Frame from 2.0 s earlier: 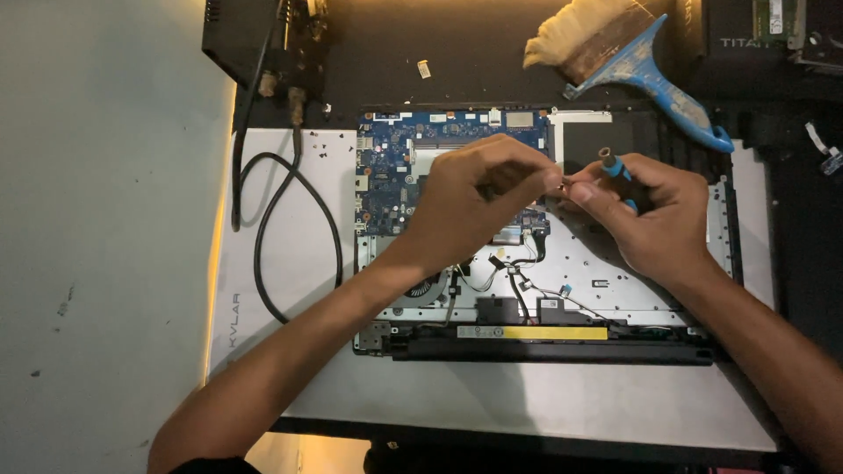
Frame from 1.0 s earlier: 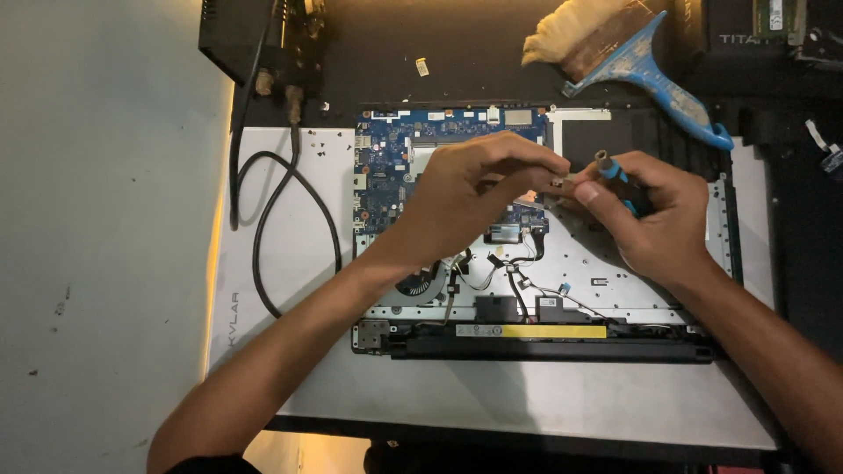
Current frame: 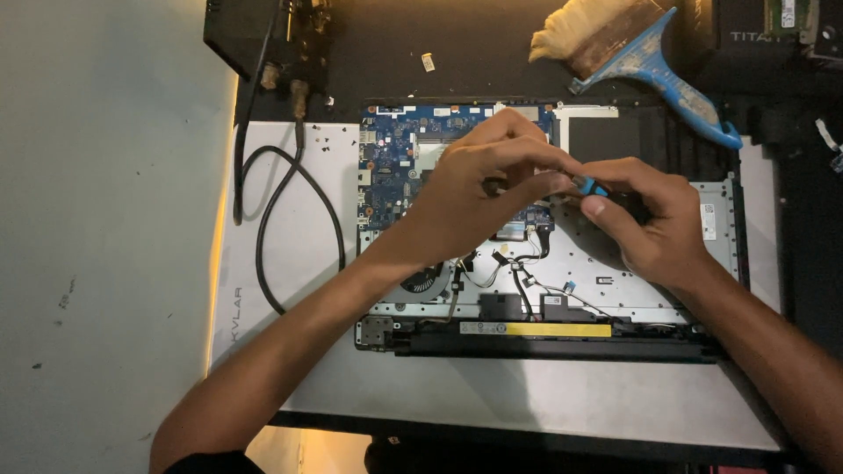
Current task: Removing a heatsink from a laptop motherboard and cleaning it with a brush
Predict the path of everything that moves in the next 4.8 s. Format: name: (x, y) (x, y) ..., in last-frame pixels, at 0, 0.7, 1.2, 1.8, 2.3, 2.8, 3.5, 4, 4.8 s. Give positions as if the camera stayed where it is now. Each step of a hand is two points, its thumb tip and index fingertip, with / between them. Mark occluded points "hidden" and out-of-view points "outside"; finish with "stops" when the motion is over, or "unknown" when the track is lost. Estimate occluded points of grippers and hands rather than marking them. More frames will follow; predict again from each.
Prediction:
copper heatsink with heat pipe: (511, 194) (511, 194) (511, 194) (511, 194) (510, 186) (503, 178) (466, 118) (460, 107) (448, 99)
wide brush with blue handle: (632, 57) (632, 57) (632, 57) (632, 57) (632, 57) (632, 57) (632, 57) (656, 34) (599, 138)
blue and black screwdriver: (601, 191) (610, 160) (616, 166) (629, 175) (645, 146) (623, 139) (614, 178) (599, 181) (599, 181)
left hand: (562, 178)/(581, 171) (613, 303)/(616, 300) unknown
right hand: (589, 201)/(578, 172) (605, 159)/(594, 149) (604, 154)/(601, 144) (624, 151)/(617, 144) (624, 136)/(629, 109) (612, 138)/(612, 118) (592, 162)/(610, 132) (722, 55)/(755, 12) (561, 150)/(595, 81)

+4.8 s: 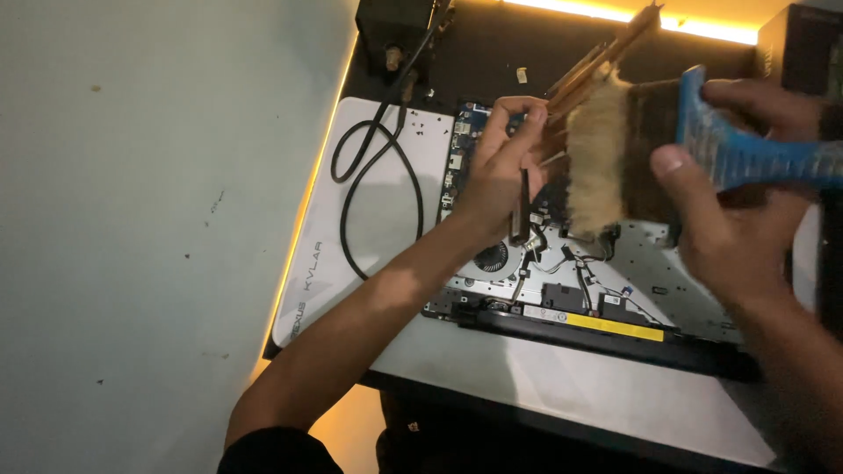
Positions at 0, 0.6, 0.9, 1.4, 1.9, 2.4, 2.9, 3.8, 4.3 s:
copper heatsink with heat pipe: (558, 100) (532, 94) (543, 97) (541, 103) (525, 105) (531, 93) (534, 94) (568, 123) (562, 109)
wide brush with blue handle: (698, 147) (618, 234) (640, 193) (627, 226) (622, 238) (633, 252) (637, 242) (660, 184) (665, 193)
left hand: (543, 116)/(543, 111) (530, 102)/(557, 69) (540, 115)/(561, 78) (533, 111)/(550, 75) (539, 122)/(539, 79) (560, 115)/(558, 68) (561, 131)/(548, 69) (570, 136)/(576, 116) (565, 117)/(537, 91)
right hand: (669, 150)/(721, 91) (587, 244)/(586, 186) (604, 206)/(613, 152) (595, 236)/(577, 195) (626, 263)/(597, 222) (596, 256)/(594, 222) (621, 261)/(611, 220) (622, 201)/(625, 156) (635, 202)/(651, 151)

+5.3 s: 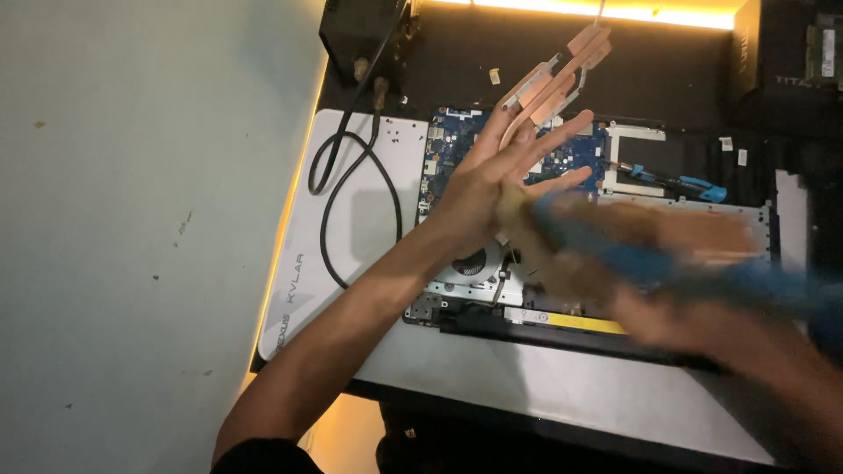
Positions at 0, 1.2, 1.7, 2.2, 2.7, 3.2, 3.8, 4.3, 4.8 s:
copper heatsink with heat pipe: (531, 108) (550, 139) (539, 165) (552, 203) (565, 199) (566, 201) (490, 134) (499, 136) (500, 141)
wide brush with blue handle: (606, 248) (727, 109) (695, 117) (665, 151) (701, 118) (727, 110) (564, 274) (541, 321) (535, 317)
left hand: (533, 134)/(540, 77) (548, 140)/(571, 110) (537, 162)/(559, 170) (528, 133)/(598, 221) (539, 142)/(598, 256) (542, 144)/(592, 257) (441, 91)/(516, 60) (441, 91)/(524, 69) (457, 94)/(544, 84)
right hand: (573, 240)/(559, 228) (710, 108)/(748, 32) (661, 122)/(712, 54) (633, 153)/(666, 91) (657, 125)/(694, 68) (675, 106)/(724, 42) (508, 257)/(512, 227) (499, 310)/(495, 299) (531, 331)/(481, 334)

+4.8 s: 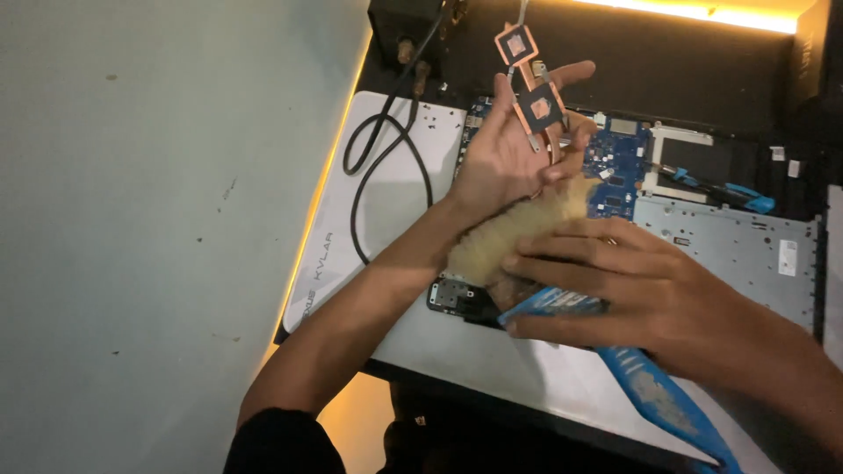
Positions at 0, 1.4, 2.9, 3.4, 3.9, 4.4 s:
copper heatsink with heat pipe: (545, 129) (565, 145) (567, 128) (559, 143) (565, 134) (556, 131)
wide brush with blue handle: (573, 309) (578, 336) (591, 305) (577, 315) (572, 319) (594, 303)
left hand: (505, 78)/(598, 72) (527, 89)/(619, 92) (520, 72)/(616, 69) (522, 85)/(610, 91) (528, 84)/(616, 89) (516, 76)/(608, 76)
right hand: (566, 323)/(515, 323) (567, 366)/(507, 348) (600, 360)/(531, 326) (573, 337)/(512, 334) (585, 334)/(517, 338) (593, 343)/(528, 325)

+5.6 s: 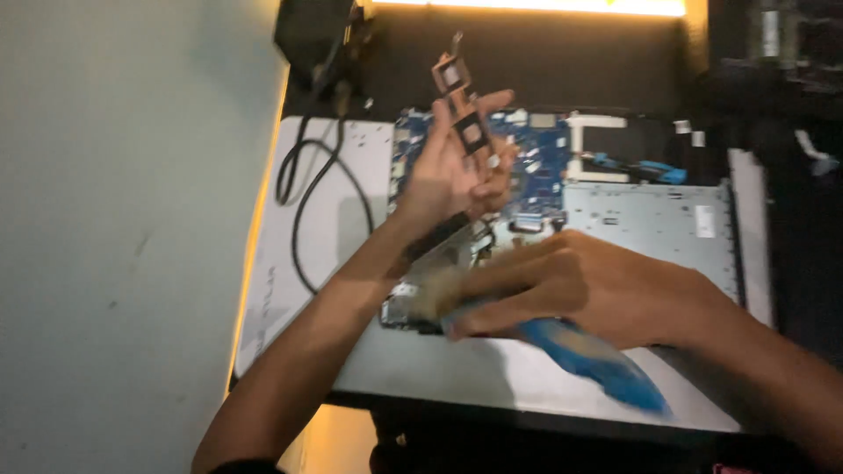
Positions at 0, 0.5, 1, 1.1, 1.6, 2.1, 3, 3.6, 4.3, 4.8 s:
copper heatsink with heat pipe: (478, 150) (482, 155) (644, 214) (713, 252) outside hidden hidden hidden hidden hidden
wide brush with blue handle: (527, 327) (601, 174) (595, 169) (595, 169) (595, 169) (595, 169) (577, 174) (642, 56) (566, 35) (526, 90)
blue and black screwdriver: (632, 167) (632, 167) (632, 167) (632, 167) (632, 167) (632, 167) (632, 167) (632, 167) (632, 167) (611, 159)
left hand: (433, 98)/(511, 88) (490, 123)/(492, 135) (657, 205)/(639, 209) (730, 223)/(709, 222) outside (537, 165)/(529, 169) (491, 210)/(482, 206) (484, 217)/(482, 213) (476, 193)/(482, 197) (430, 121)/(437, 118)
right hand: (492, 326)/(451, 320) (575, 154)/(593, 147) (687, 130)/(689, 166) (809, 162)/(752, 212) outside (822, 221)/(836, 161) (572, 202)/(617, 176) (683, 21)/(670, 6) (605, 31)/(598, 33) (600, 181)/(619, 143)

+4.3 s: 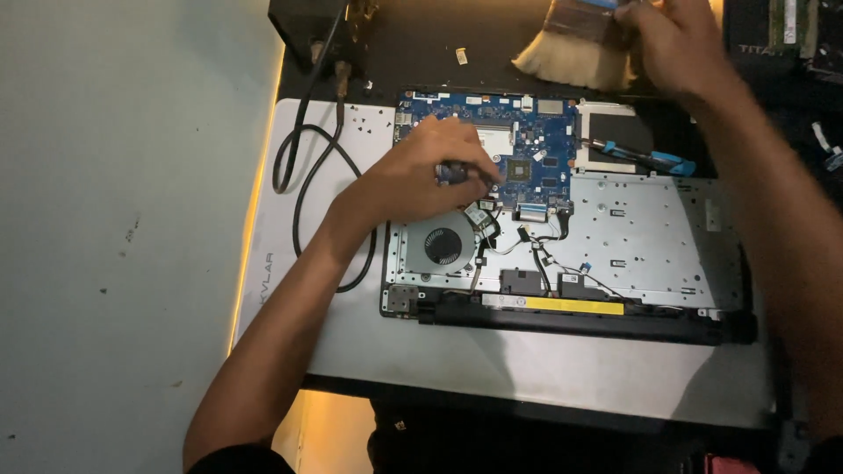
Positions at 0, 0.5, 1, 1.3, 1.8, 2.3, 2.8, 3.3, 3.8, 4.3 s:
wide brush with blue handle: (587, 16) (544, 74) stops
blue and black screwdriver: (640, 157) (627, 150) (632, 80) (618, 90) (613, 149) (521, 224) (535, 275) (509, 253) (562, 282) (572, 268)
small wireless card with antenna wires: (482, 221) (482, 221) (482, 221) (482, 221) (482, 221) (482, 221) (482, 221) (477, 210) (551, 323) (654, 303)
left hand: (487, 182)/(493, 186) (443, 105)/(449, 102) (459, 110)/(457, 70) (455, 111)/(461, 82) (443, 116)/(455, 113) (450, 116)/(451, 115) stops
right hand: (628, 13)/(620, 15) (614, 173)/(635, 133) (639, 81)/(633, 84) (623, 102)/(623, 84) (573, 167)/(587, 141) (487, 245)/(484, 197) (523, 285)/(496, 260) (494, 259)/(494, 235) (557, 309)/(533, 289) (559, 300)/(562, 285)

